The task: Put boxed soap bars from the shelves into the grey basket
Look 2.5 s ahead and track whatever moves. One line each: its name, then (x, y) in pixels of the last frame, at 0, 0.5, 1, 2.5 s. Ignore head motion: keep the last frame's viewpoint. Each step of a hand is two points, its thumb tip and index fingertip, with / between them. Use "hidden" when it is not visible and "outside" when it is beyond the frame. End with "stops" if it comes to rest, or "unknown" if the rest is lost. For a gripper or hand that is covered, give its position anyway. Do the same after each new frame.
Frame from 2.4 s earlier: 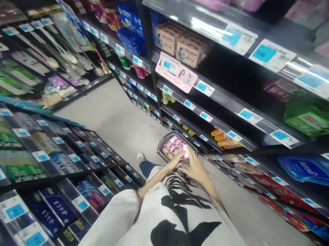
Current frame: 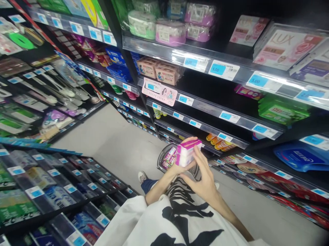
magenta soap bar pack: (188, 152) (202, 153) (203, 165) (248, 92)
left hand: (200, 156)/(195, 139) (191, 154)/(200, 147) (191, 164)/(203, 163) (170, 173)/(179, 169)
right hand: (183, 174)/(192, 153) (206, 158)/(202, 148) (202, 168)/(199, 158) (252, 96)/(259, 90)

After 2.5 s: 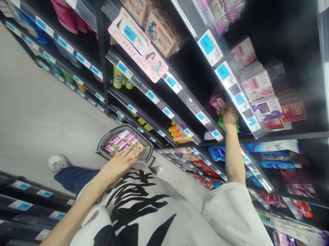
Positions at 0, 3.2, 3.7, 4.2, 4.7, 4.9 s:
magenta soap bar pack: hidden hidden (148, 146) (152, 153) (156, 149) (159, 150)

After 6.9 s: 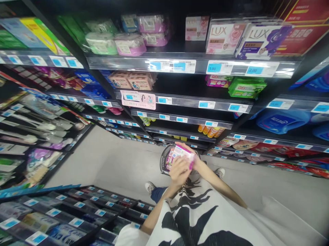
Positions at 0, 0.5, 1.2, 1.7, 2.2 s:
magenta soap bar pack: (184, 156) (178, 155) (187, 156) (206, 104) (216, 85)
left hand: (190, 165)/(188, 164) (170, 155)/(170, 154) (181, 157)/(180, 155) (181, 159)/(184, 159) (178, 159)/(181, 158)

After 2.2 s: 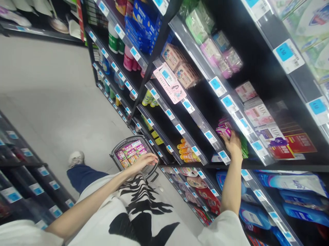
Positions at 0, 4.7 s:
left hand: (157, 158)/(157, 159) (165, 156)/(161, 145)
right hand: (222, 134)/(228, 131) (209, 130)/(209, 127)

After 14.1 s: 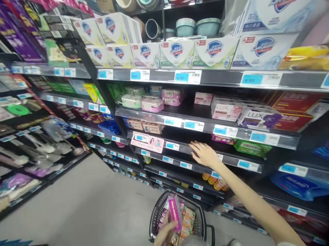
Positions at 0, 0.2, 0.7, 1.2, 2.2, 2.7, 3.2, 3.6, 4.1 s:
magenta soap bar pack: (175, 213) (176, 191) (160, 181) (156, 189) (158, 187) (150, 195) (157, 201) (156, 199) (157, 197)
left hand: (180, 218)/(178, 203) (181, 203)/(173, 187) (166, 188)/(155, 173) (165, 197)/(150, 177) (154, 192)/(151, 175) (154, 188)/(155, 186) (167, 194)/(164, 182) (162, 192)/(161, 181) (165, 194)/(161, 178)

